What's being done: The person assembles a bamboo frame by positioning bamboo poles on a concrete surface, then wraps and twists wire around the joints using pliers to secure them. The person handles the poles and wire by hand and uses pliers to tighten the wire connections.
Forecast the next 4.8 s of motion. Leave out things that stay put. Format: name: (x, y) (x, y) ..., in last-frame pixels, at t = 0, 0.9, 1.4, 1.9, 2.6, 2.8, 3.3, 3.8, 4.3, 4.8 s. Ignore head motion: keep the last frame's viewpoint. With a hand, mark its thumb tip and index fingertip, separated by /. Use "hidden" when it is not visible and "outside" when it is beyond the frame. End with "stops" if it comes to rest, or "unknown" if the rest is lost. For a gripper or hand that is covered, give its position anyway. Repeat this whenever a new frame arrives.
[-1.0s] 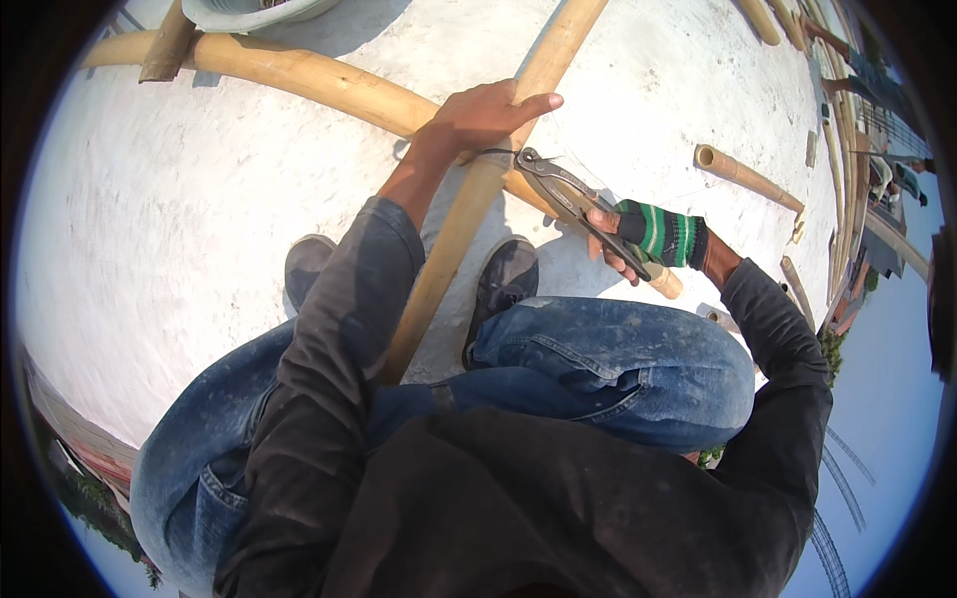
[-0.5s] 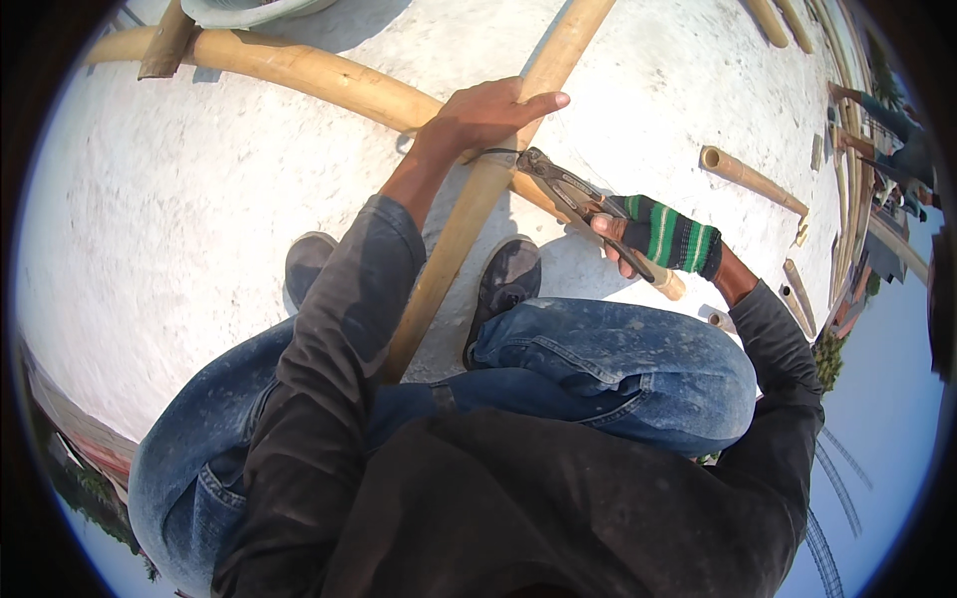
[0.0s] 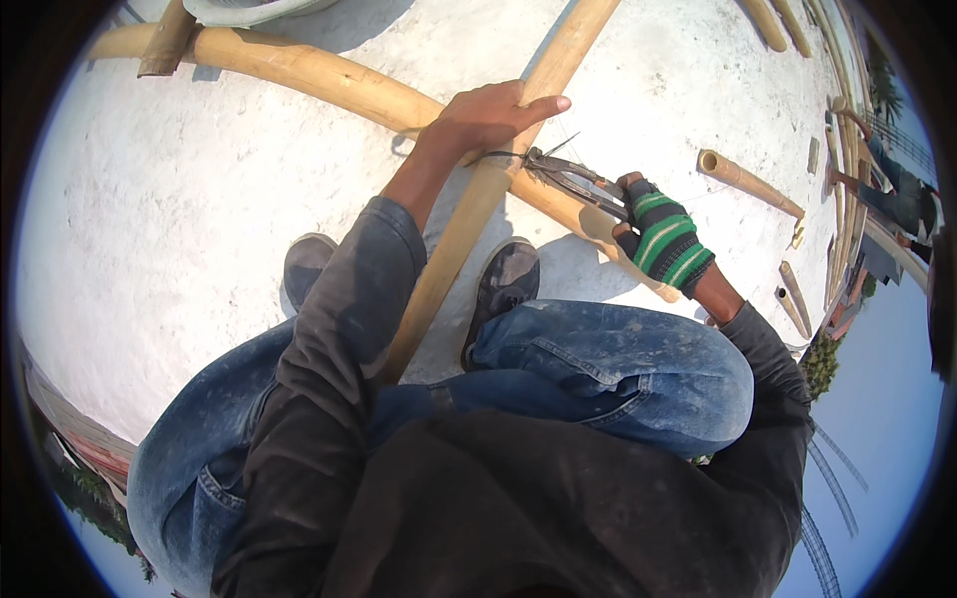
metal pliers: (583, 185) (575, 189) (576, 190) (582, 174) (569, 214) (567, 198) (571, 218) (670, 137) (656, 130) (656, 130)
long thin wire strand: hidden hidden hidden hidden (613, 193) (613, 193) (613, 193) (613, 193) (612, 179) (728, 177)
right hand: (619, 228)/(624, 196) (593, 215)/(606, 211) (602, 247)/(612, 212) (611, 203)/(621, 207) (589, 228)/(584, 238) (590, 221)/(597, 253) (611, 249)/(612, 230) (661, 160)/(666, 150) (623, 201)/(622, 204) (676, 177)/(669, 168)

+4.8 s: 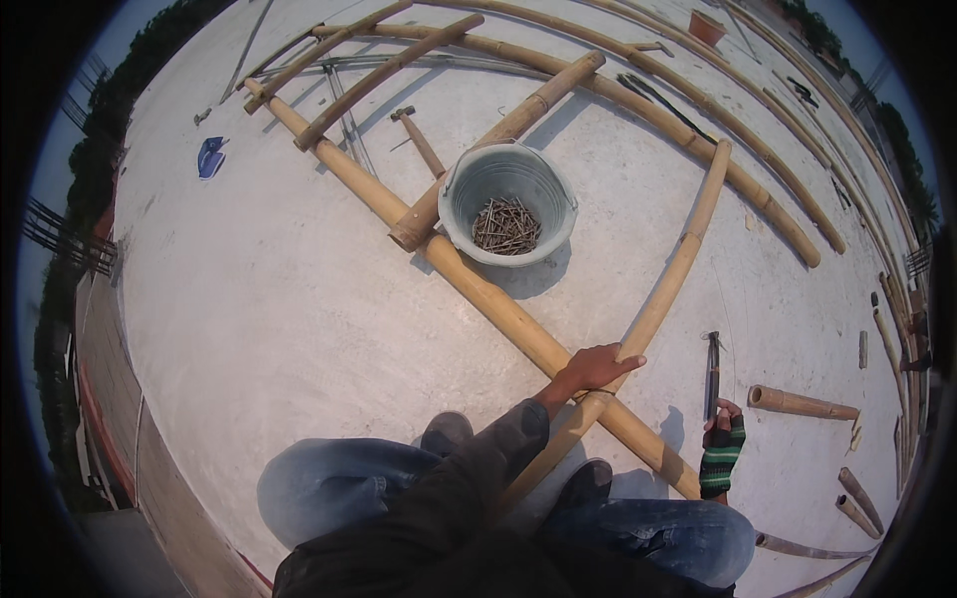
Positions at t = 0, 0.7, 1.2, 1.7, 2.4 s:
long thin wire strand: (734, 389) (819, 428) (775, 440) (772, 351) (715, 330)
left hand: (644, 360)/(616, 364) (646, 351)/(616, 337) (641, 352)/(629, 341) (640, 359)/(627, 348) (642, 365)/(624, 347)
right hand: (721, 409)/(717, 403) (800, 418)/(772, 422) (731, 434)/(714, 440) (747, 396)/(727, 406) (727, 390)/(715, 400)

